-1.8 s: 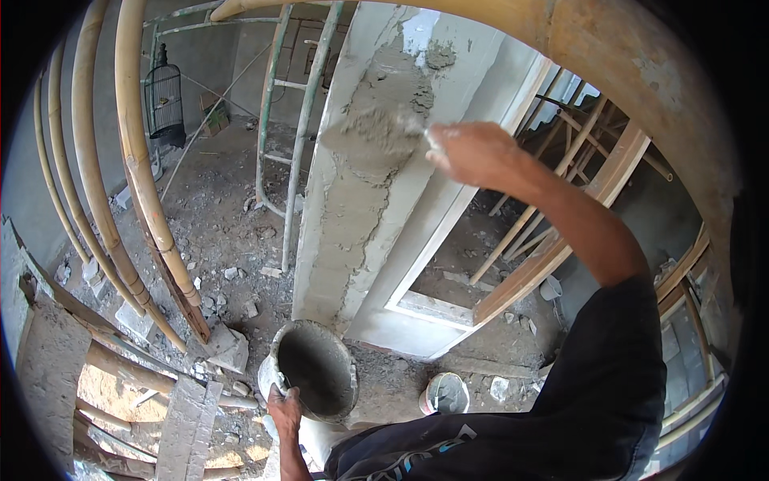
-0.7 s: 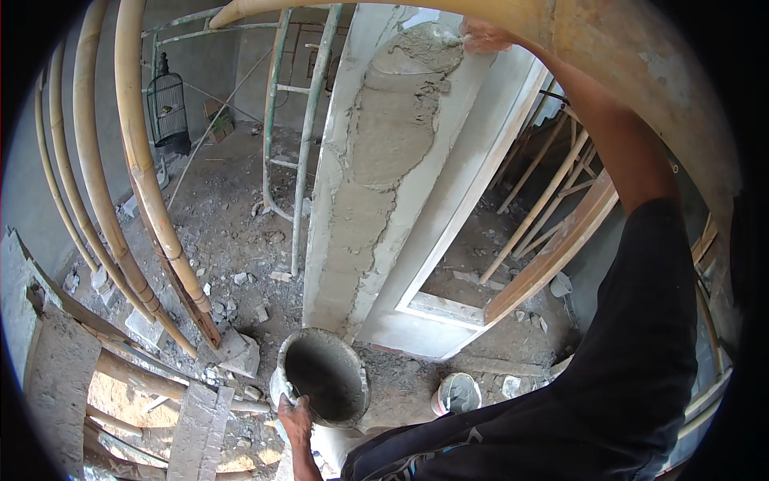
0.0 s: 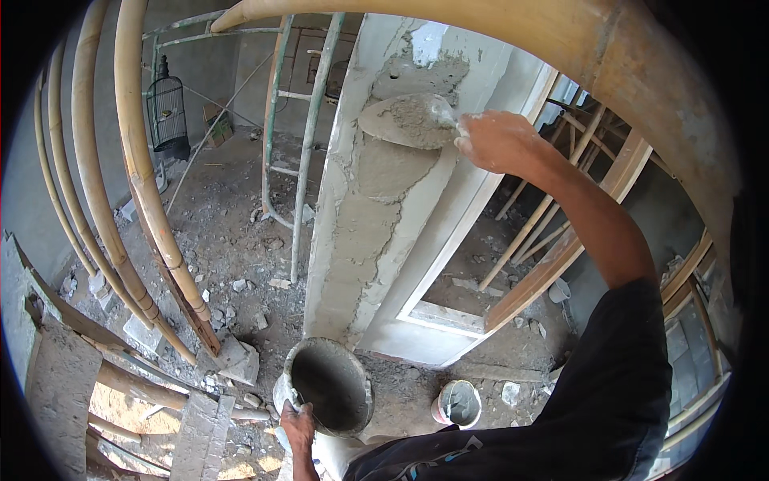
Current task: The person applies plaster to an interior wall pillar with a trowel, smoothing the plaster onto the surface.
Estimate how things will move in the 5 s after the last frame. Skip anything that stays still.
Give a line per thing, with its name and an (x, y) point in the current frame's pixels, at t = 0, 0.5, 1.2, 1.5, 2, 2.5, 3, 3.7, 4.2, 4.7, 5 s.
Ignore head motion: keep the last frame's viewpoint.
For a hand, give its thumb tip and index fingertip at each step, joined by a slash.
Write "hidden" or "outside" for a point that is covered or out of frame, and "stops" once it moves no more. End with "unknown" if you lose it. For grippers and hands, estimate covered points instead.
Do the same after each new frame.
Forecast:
metal plastering trowel with wooden handle: (421, 121) (451, 100) (438, 119) (447, 95) (395, 143) (424, 91) (457, 39) (434, 106) (436, 43) (381, 318) (354, 366)
grey mortar bucket: (324, 386) (326, 386) (325, 390) (329, 390) (334, 391) (336, 390) (336, 393) (340, 393) (333, 391) (333, 382) (327, 386)
left hand: (307, 405)/(302, 403) (309, 404)/(305, 405) (309, 407)/(304, 410) (310, 408)/(306, 412) (319, 408)/(313, 411) (320, 407)/(315, 409) (320, 408)/(315, 412) (323, 409)/(318, 411) (319, 405)/(311, 408) (309, 403)/(303, 404) (315, 405)/(312, 406)
right hand: (467, 138)/(479, 128) (478, 124)/(507, 134) (479, 138)/(493, 131) (476, 129)/(495, 128) (439, 165)/(448, 159) (465, 118)/(471, 119) (530, 73)/(534, 70) (481, 122)/(476, 116) (522, 83)/(529, 71) (382, 337)/(392, 327) (382, 383)/(384, 376)

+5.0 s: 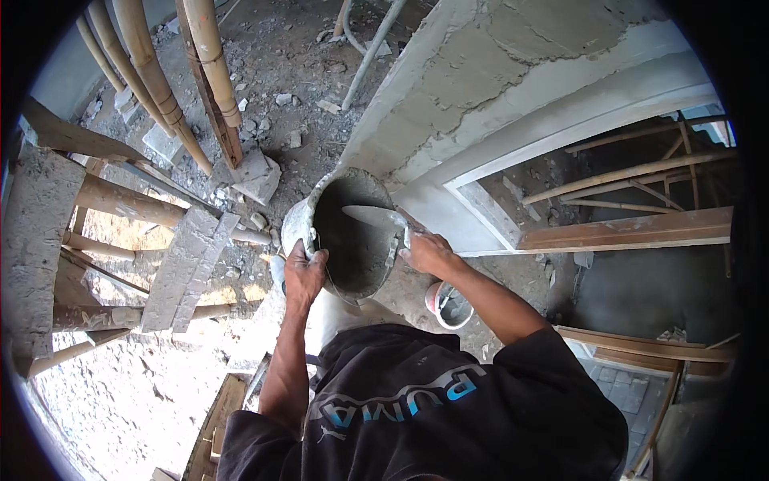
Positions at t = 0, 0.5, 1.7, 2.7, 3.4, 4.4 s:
metal plastering trowel with wooden handle: (382, 220) (351, 259) (357, 286) (347, 284) (358, 258) (358, 285)
grey mortar bucket: (345, 233) (349, 249) (354, 260) (349, 264) (336, 262) (325, 260)
left hand: (323, 251)/(319, 251) (326, 271)/(320, 272) (334, 289)/(328, 287) (328, 289)/(320, 292) (307, 290)/(301, 292) (294, 294)/(287, 300)
right hand: (403, 252)/(408, 244) (367, 282)/(372, 277) (370, 311)/(375, 303) (360, 307)/(368, 299) (389, 283)/(391, 286) (406, 290)/(398, 295)

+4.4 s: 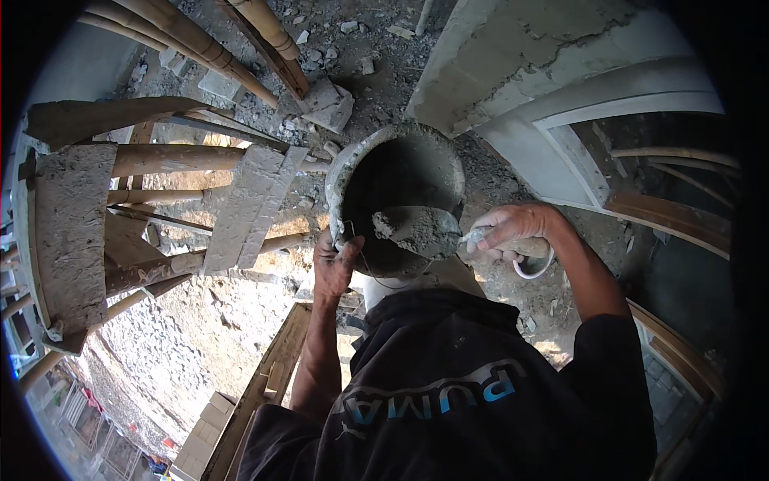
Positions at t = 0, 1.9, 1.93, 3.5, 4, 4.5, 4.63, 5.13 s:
metal plastering trowel with wooden handle: (430, 233) (617, 95) (636, 79) hidden hidden hidden hidden hidden
grey mortar bucket: (395, 201) (427, 168) (424, 168) (432, 162) (435, 167) (430, 170) (430, 172) (422, 174)
left hand: (358, 238)/(351, 244) (395, 192)/(391, 189) (394, 192)/(390, 188) (402, 181)/(398, 177) (403, 183)/(398, 179) (400, 187)/(395, 182) (396, 190)/(389, 184) (389, 194)/(379, 189)
right hand: (482, 248)/(474, 249) (687, 217)/(691, 155) (712, 220)/(714, 152) unknown

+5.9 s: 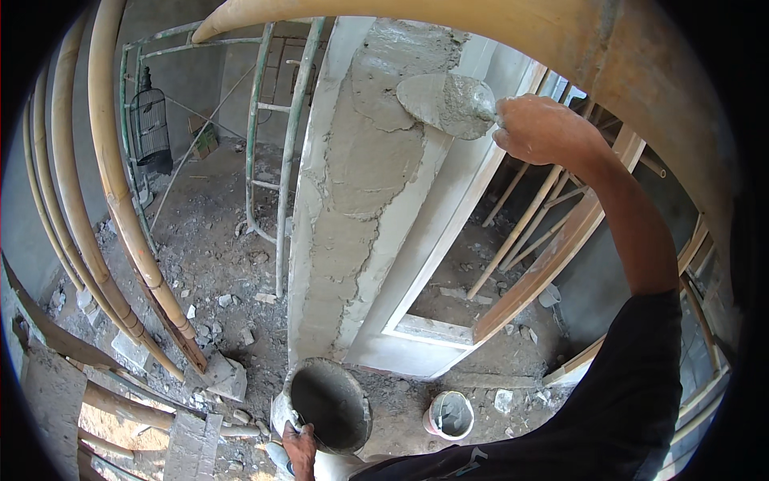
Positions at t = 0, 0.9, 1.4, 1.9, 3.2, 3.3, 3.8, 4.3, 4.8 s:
metal plastering trowel with wooden handle: (459, 106) (449, 102) (432, 101) (413, 85) (449, 55) (454, 47) (440, 80) (434, 59) (351, 347)
right hand: (505, 132)/(515, 122) (504, 130)/(514, 117) (489, 139)/(502, 123) (471, 111)/(467, 103) (506, 60)/(500, 51) (519, 62)/(510, 58) (510, 90)/(510, 82) (494, 87)/(495, 66) (394, 360)/(396, 347)

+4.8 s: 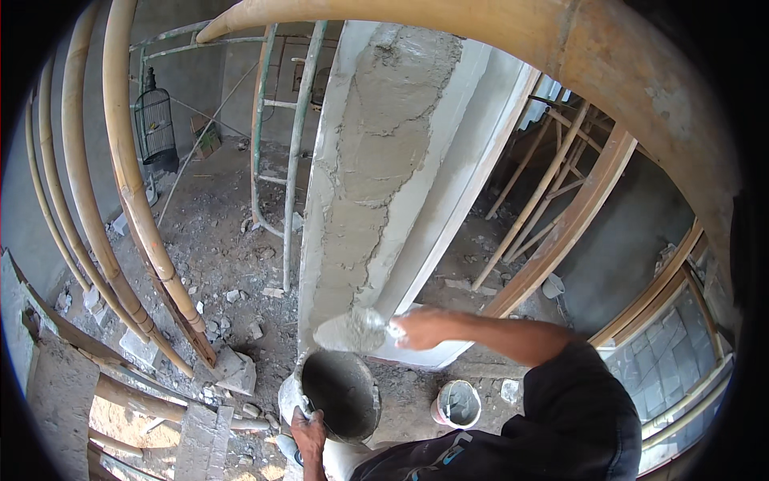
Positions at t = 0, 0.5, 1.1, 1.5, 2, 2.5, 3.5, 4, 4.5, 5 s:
metal plastering trowel with wooden handle: (361, 331) hidden hidden hidden (326, 417) (293, 389) (294, 334) (375, 226) (387, 106) (470, 96)
grey mortar bucket: (333, 396) (335, 389) (337, 371) (334, 382) (288, 392) (262, 381) (264, 336) (248, 367) (260, 364) (281, 369)
left hand: (317, 412)/(312, 414) (331, 418)/(316, 415) (334, 393)/(321, 387) (342, 393)/(333, 390) (291, 393)/(287, 393) (244, 380)/(236, 383) (233, 327)/(227, 333) (224, 352)/(219, 351) (228, 357)/(228, 362) (258, 358)/(252, 356)
right hand: (402, 341)/(403, 330) (366, 406)/(366, 404) (374, 398)/(377, 396) (373, 406)/(378, 401) (330, 431)/(333, 422) (322, 404)/(324, 399) (321, 368)/(322, 368) (322, 272)/(346, 258) (358, 123)/(387, 120) (467, 146)/(488, 150)

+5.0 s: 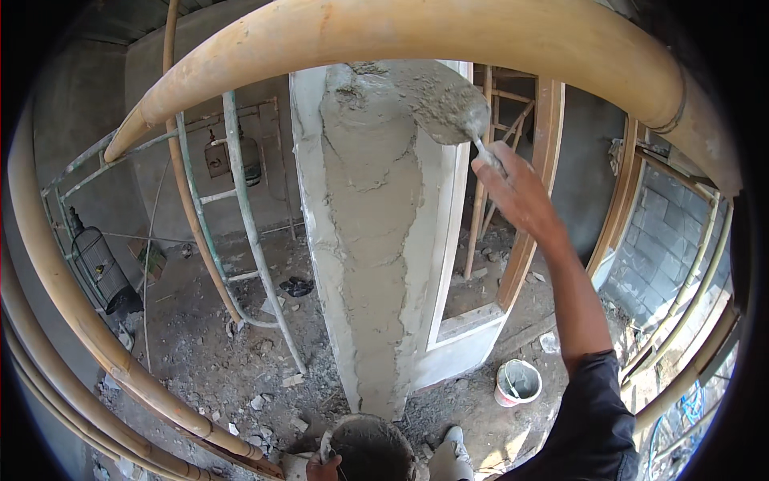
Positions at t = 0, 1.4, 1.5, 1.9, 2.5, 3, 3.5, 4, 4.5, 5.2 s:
metal plastering trowel with wooden handle: (454, 113) (385, 395) (384, 424) (366, 472) (394, 360) (475, 115) (458, 139) outside (430, 117) (398, 233)
grey mortar bucket: (364, 450) (369, 440) (362, 439) (360, 454) (338, 446) (340, 437) (350, 429) (356, 417) (356, 430) (341, 452)
left hand: (338, 453)/(328, 454) (339, 442)/(335, 446) (339, 441)/(336, 446) (344, 450)/(339, 457) (300, 446)/(297, 448) (297, 425)/(285, 420) (312, 449)/(307, 436) (332, 454)/(331, 443) (325, 437)/(316, 426) (303, 453)/(294, 445)
right hand: (477, 166)/(486, 159) (430, 415)/(432, 399) (415, 441)/(419, 429) outside (398, 399)/(390, 398) (442, 101)/(482, 98) (444, 192)/(460, 181) (456, 53)/(446, 59) (422, 92)/(424, 111) (416, 264)/(420, 268)

